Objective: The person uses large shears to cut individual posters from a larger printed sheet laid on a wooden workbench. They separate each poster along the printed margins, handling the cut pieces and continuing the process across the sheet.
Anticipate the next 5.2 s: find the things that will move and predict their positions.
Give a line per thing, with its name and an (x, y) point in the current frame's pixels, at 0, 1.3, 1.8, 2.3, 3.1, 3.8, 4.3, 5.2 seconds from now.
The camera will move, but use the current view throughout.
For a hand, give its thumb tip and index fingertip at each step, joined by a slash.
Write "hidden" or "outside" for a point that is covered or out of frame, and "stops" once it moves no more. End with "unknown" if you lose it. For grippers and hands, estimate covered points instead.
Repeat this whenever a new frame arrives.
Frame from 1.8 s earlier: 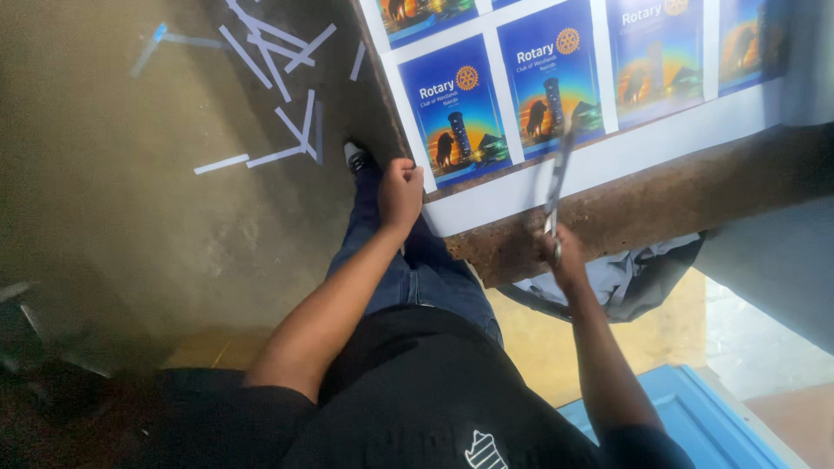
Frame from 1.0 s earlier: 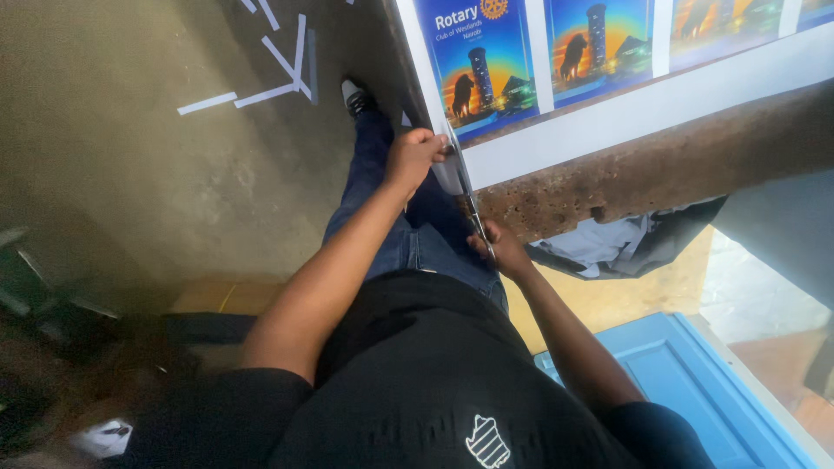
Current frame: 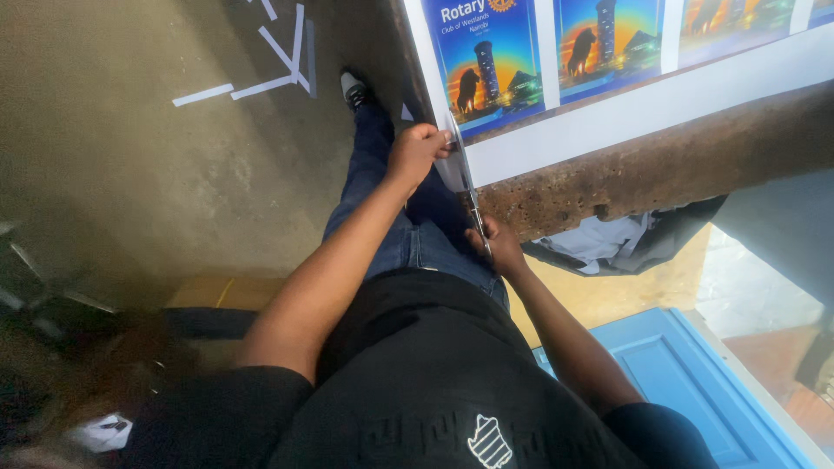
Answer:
large metal shears: (472, 195) (466, 179) (463, 169) (461, 163) (458, 144) (454, 123) (451, 111) (445, 86)
right hand: (466, 231)/(474, 234) (463, 219)/(472, 222) (457, 206)/(468, 209) (456, 202)/(469, 208) (450, 183)/(462, 191) (445, 170)/(458, 180) (443, 160)/(457, 169) (435, 142)/(448, 145)

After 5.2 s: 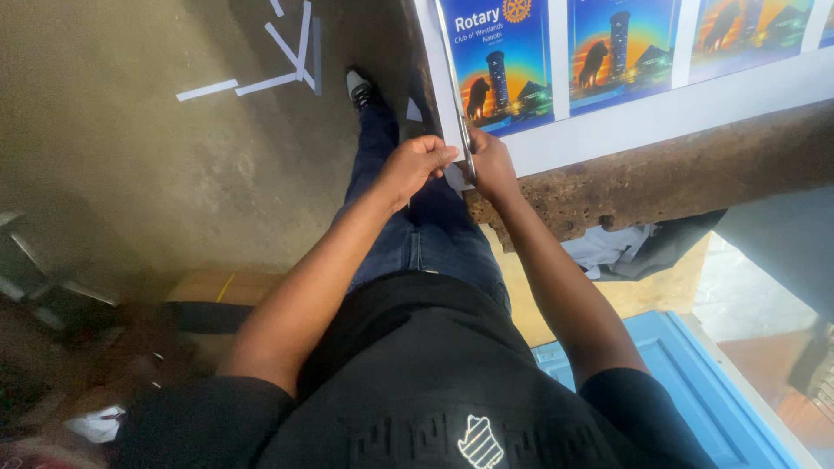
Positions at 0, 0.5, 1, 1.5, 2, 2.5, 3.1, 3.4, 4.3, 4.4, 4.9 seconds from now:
large metal shears: (457, 99) (455, 90) (455, 83) (455, 78) (448, 155) (473, 134) (457, 73) (451, 62) (445, 48) stops
white paper strip: (440, 91) (442, 87) (443, 85) (445, 80) (327, 105) (312, 86) stops
left hand: (457, 150)/(447, 160) (457, 149)/(447, 161) (458, 151)/(446, 161) (458, 153)/(447, 163) (351, 142)/(352, 145) (371, 79)/(366, 68) outside outside outside stops
right hand: (445, 154)/(458, 157) (450, 145)/(459, 150) (453, 137)/(456, 134) (452, 132)/(455, 133) (462, 208)/(475, 205) (465, 202)/(478, 201) (461, 138)/(460, 146) (451, 112)/(450, 123) (441, 99)/(438, 104) (440, 98)/(440, 106) (438, 99)/(444, 113)

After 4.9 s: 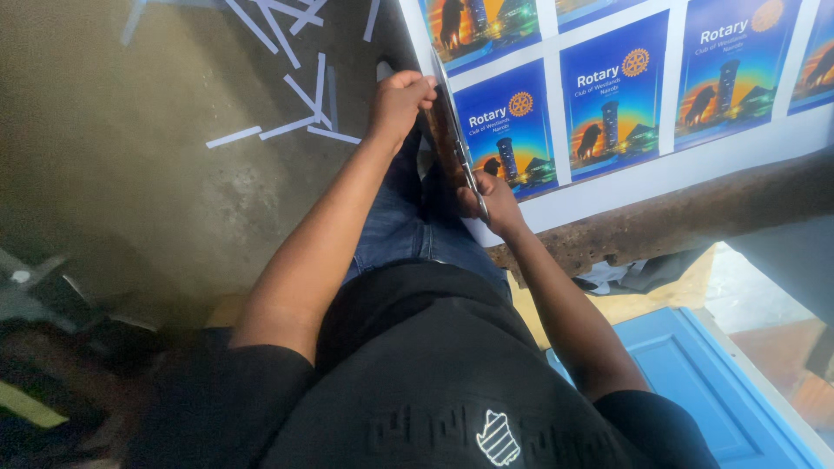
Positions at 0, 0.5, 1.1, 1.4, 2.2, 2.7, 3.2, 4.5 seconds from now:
large metal shears: (463, 147) (460, 142) (453, 123) (454, 121) (450, 105) (448, 95) (441, 73) (434, 41)
right hand: (459, 190)/(464, 196) (460, 190)/(461, 190) (452, 173)/(460, 177) (457, 171)/(463, 177) (452, 151)/(458, 156) (448, 137)/(456, 144) (442, 119)/(452, 124) (430, 84)/(437, 85)

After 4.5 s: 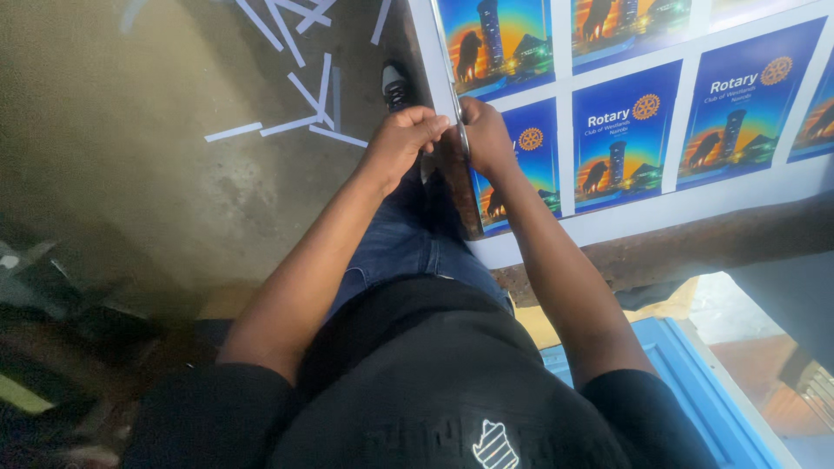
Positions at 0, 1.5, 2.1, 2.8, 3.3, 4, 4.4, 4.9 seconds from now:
large metal shears: (451, 78) (440, 46) (479, 205) (485, 238) (447, 179) (443, 71) (439, 32) (429, 3)
white paper strip: (431, 60) (418, 53) (306, 149) hidden hidden hidden hidden hidden
left hand: (448, 117)/(442, 129) (437, 124)/(433, 135) (330, 179)/(328, 174) (354, 227)/(358, 217) (325, 168)/(327, 155) outside outside outside
right hand: (445, 119)/(451, 120) (433, 101)/(441, 100) (492, 253)/(505, 252) (481, 272)/(492, 272) (435, 227)/(445, 230) (448, 136)/(448, 137) (438, 86)/(446, 92) (427, 66)/(435, 64)

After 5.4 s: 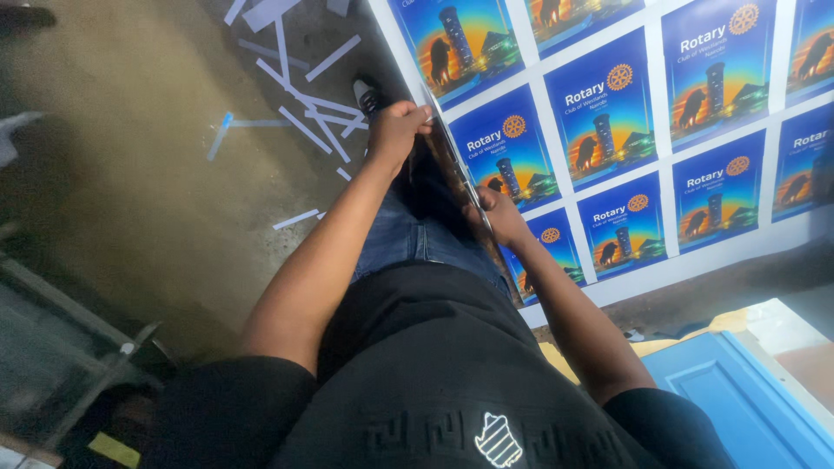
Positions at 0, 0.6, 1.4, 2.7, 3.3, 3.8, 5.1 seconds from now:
large metal shears: (460, 167) (459, 165) (449, 143) (439, 115) (433, 103) (428, 93) (415, 63)
white paper strip: hidden hidden hidden (405, 66) (401, 59) (398, 58) (394, 53)
right hand: (462, 209)/(470, 205) (460, 207)/(471, 207) (449, 193)/(463, 193) (436, 158)/(448, 157) (429, 147)/(441, 146) (427, 139)/(440, 139) (414, 106)/(420, 101)

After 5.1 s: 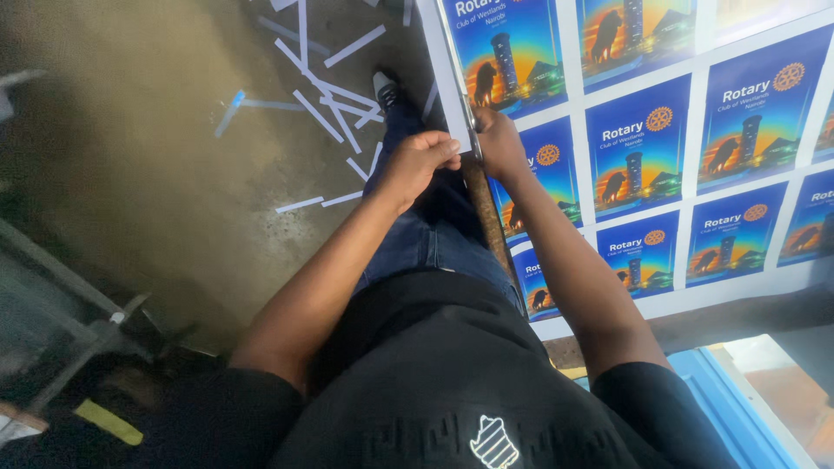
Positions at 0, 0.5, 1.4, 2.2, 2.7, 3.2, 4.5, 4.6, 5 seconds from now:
large metal shears: (463, 86) (460, 78) (484, 203) (499, 292) (536, 342) (601, 361) (595, 330) stops
white paper strip: (444, 76) (444, 76) (369, 158) (360, 104) (360, 104) (360, 104) hidden hidden hidden
left hand: (461, 144)/(463, 146) (459, 149)/(459, 149) (388, 184)/(387, 174) (425, 256)/(427, 247) (489, 287)/(487, 276) (534, 298)/(526, 288) (542, 321)/(536, 322) stops
right hand: (456, 129)/(462, 123) (453, 124)/(460, 121) (495, 253)/(511, 248) (479, 330)/(490, 330) (514, 366)/(519, 369) (594, 393)/(593, 389) (585, 362)/(592, 359) stops

